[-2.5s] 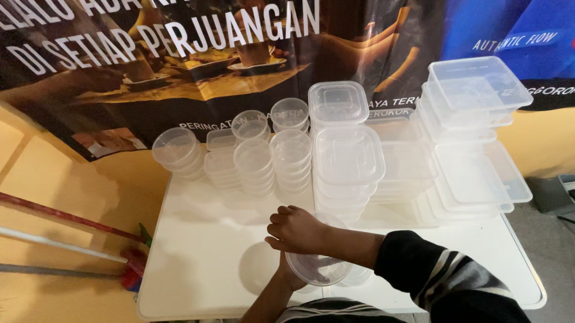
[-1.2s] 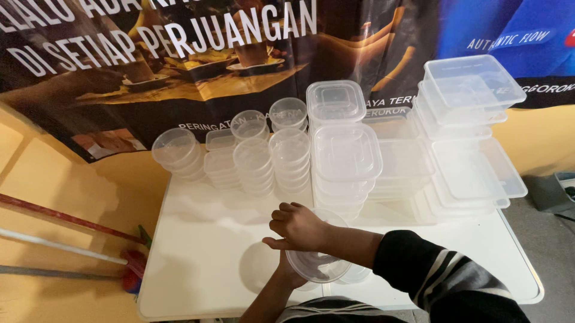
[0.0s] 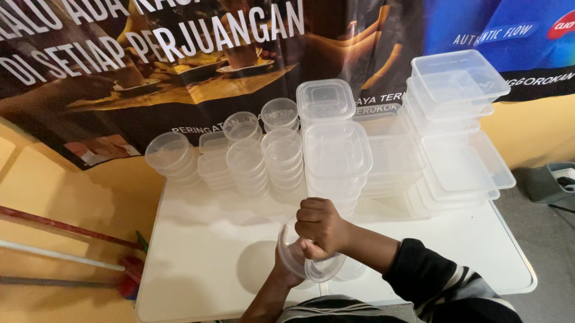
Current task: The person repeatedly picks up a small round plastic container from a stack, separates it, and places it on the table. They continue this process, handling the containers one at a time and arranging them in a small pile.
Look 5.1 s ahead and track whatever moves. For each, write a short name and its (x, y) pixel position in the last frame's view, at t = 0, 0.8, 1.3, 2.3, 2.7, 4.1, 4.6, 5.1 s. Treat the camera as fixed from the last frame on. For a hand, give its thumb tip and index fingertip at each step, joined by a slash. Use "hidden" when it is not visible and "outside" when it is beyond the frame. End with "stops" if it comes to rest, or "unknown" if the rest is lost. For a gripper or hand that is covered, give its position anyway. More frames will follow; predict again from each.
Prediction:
clear round plastic container: (305, 248) (298, 236) (285, 226) (293, 228) (293, 235) (287, 241) (292, 244) (293, 241)
clear round plastic lid: (324, 244) (347, 242) (344, 235) (351, 236) (349, 244) (349, 251) stops
left hand: (289, 230)/(317, 225) (269, 218)/(308, 212) (255, 213)/(293, 202) (262, 213)/(298, 200) (262, 220)/(298, 206) (255, 228)/(290, 215) (262, 229)/(296, 218) (265, 227)/(300, 217)
right hand: (301, 241)/(313, 233) (361, 248)/(366, 240) (365, 244)/(373, 239) (373, 233)/(370, 212) (368, 238)/(367, 221) (373, 241)/(375, 225) (364, 245)/(368, 228) (360, 247)/(362, 230)

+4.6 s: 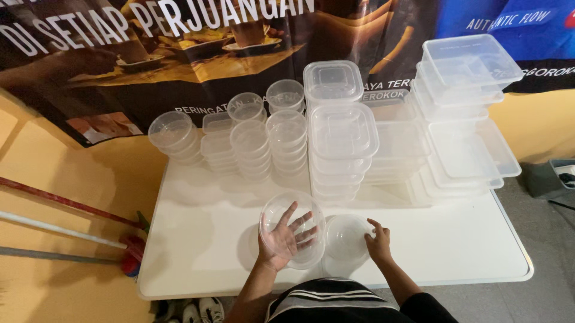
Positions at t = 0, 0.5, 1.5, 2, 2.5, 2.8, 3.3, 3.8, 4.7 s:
clear round plastic container: (292, 228) (294, 224) (300, 232) (299, 242) stops
left hand: (262, 212)/(297, 203) (265, 210)/(300, 202) (268, 216)/(278, 213) (279, 228)/(278, 229) (280, 229)/(278, 230) (279, 228)/(279, 229) (270, 217)/(270, 221) (180, 159)/(176, 156) (158, 138)/(168, 138)
right hand: (363, 232)/(367, 215) (359, 233)/(362, 216) (328, 225)/(322, 213) (322, 238)/(319, 224) (321, 242)/(320, 225) (321, 240)/(321, 224) (322, 236)/(324, 221) (329, 227)/(328, 216) (331, 225)/(330, 214)

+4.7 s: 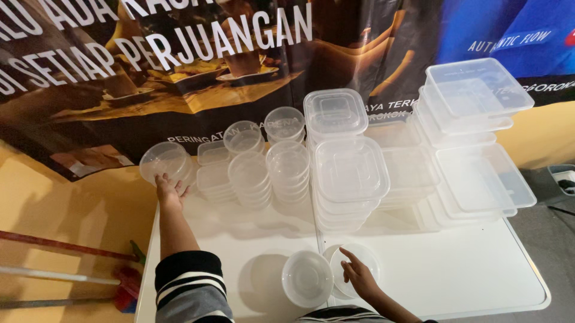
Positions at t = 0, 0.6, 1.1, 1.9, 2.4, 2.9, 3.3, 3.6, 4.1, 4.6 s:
clear round plastic container: (165, 166) (164, 166) (163, 170) (160, 169) (254, 226) (319, 263) (325, 263) (324, 266) (323, 265) (327, 275)
clear round plastic lid: (163, 161) (161, 161) (159, 165) (157, 166) (254, 224) (320, 261) (326, 261) (324, 266) (323, 263) (329, 275)
left hand: (155, 172)/(165, 170) (154, 176)/(164, 171) (158, 174)/(158, 174) (162, 191)/(159, 191) (223, 230)/(222, 229) (288, 252)/(283, 252) (287, 244)/(308, 239) (291, 246)/(328, 236) (292, 244)/(326, 235) (319, 268)/(329, 245)
right hand: (341, 260)/(339, 247) (342, 260)/(341, 246) (344, 260)/(342, 247) (343, 258)/(340, 246) (339, 248)/(329, 231) (346, 243)/(339, 231) (354, 246)/(347, 235) (352, 249)/(345, 238) (353, 247)/(351, 233) (296, 262)/(300, 254)

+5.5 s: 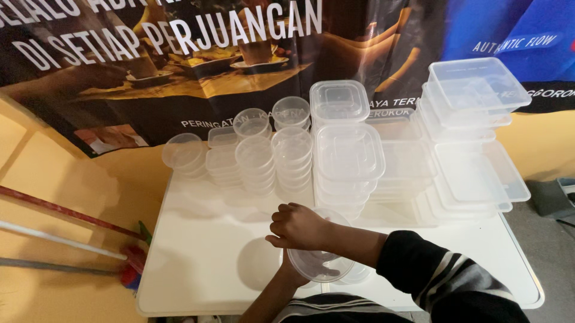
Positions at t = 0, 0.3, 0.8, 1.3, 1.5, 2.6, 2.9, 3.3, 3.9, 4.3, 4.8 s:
clear round plastic container: (319, 251) (319, 252) (319, 251) (316, 250) (314, 251) (306, 244) (304, 244) (299, 241) (298, 240) (301, 239) (292, 237)
clear round plastic lid: (321, 246) (321, 247) (321, 246) (320, 244) (320, 243) (336, 248) (338, 250) (351, 249) (358, 250) (356, 251) (350, 244)
left hand: (341, 275)/(337, 233) (328, 267)/(326, 223) (315, 251)/(324, 221) (315, 252)/(320, 225) (315, 249)/(319, 228) (278, 223)/(317, 217) (275, 223)/(314, 217) (267, 221)/(307, 212) (267, 220)/(307, 210) (270, 219)/(311, 209) (260, 219)/(299, 205)
right hand: (271, 241)/(285, 235) (270, 243)/(285, 236) (271, 242)/(287, 234) (279, 243)/(291, 236) (283, 243)/(293, 236) (334, 253)/(332, 240) (338, 257)/(340, 243) (365, 257)/(370, 247) (378, 258)/(386, 256) (371, 262)/(377, 260) (368, 241)/(370, 216)

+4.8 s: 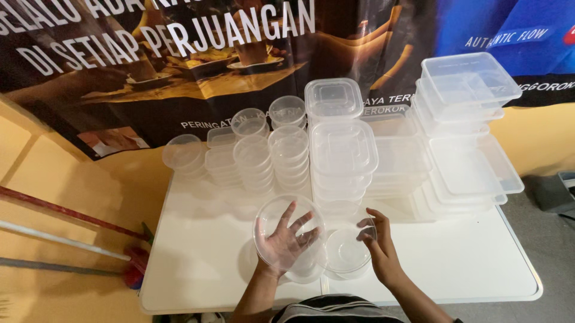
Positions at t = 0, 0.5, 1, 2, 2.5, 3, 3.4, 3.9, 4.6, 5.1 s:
clear round plastic container: (289, 232) (293, 232) (291, 235) (294, 241) (301, 241) (303, 244) (302, 255) stops
clear round plastic lid: (348, 239) (348, 238) (351, 250) stops
left hand: (258, 215)/(296, 201) (263, 215)/(300, 202) (260, 220)/(297, 206) (262, 224)/(299, 211) (268, 224)/(306, 214) (269, 228)/(290, 222) (277, 243)/(280, 248) (283, 248)/(279, 247) (253, 225)/(254, 227) (191, 174)/(193, 170)
right hand: (365, 236)/(367, 210) (374, 232)/(372, 215) (376, 242)/(372, 227) (361, 243)/(364, 228) (351, 231)/(340, 219) (332, 238)/(325, 225) (328, 250)/(322, 240) (324, 252)/(323, 237) (327, 244)/(325, 232) (332, 241)/(328, 230)

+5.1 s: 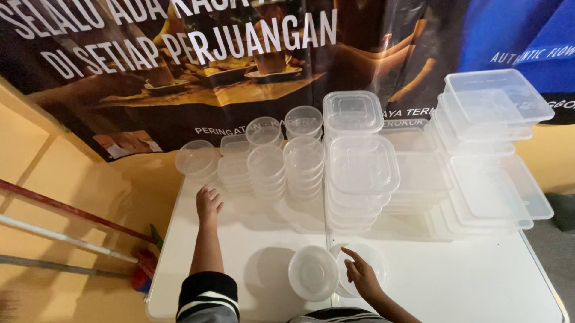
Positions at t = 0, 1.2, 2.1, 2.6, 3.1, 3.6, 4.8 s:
clear round plastic container: (198, 161) (195, 161) (201, 159) (298, 227) (315, 238) (316, 246) (338, 267)
clear round plastic lid: (195, 156) (192, 156) (199, 156) (297, 224) (315, 236) (317, 244) (341, 265)
left hand: (205, 185)/(207, 180) (188, 162)/(190, 161) (190, 187)/(198, 177) (241, 240)/(268, 238) (264, 228)/(279, 225) (293, 229)/(319, 222) (306, 239)/(345, 239)
right hand: (346, 260)/(341, 248) (345, 252)/(340, 243) (343, 253)/(335, 252) (350, 232)/(331, 216) (344, 230)/(334, 214) (344, 234)/(334, 219) (288, 256)/(303, 250)

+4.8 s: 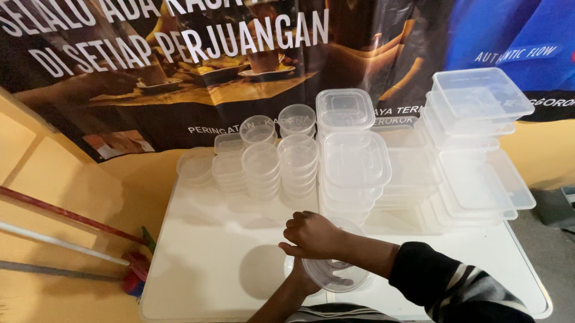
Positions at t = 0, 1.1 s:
left hand: (301, 232)/(339, 232) (331, 261)/(335, 240)

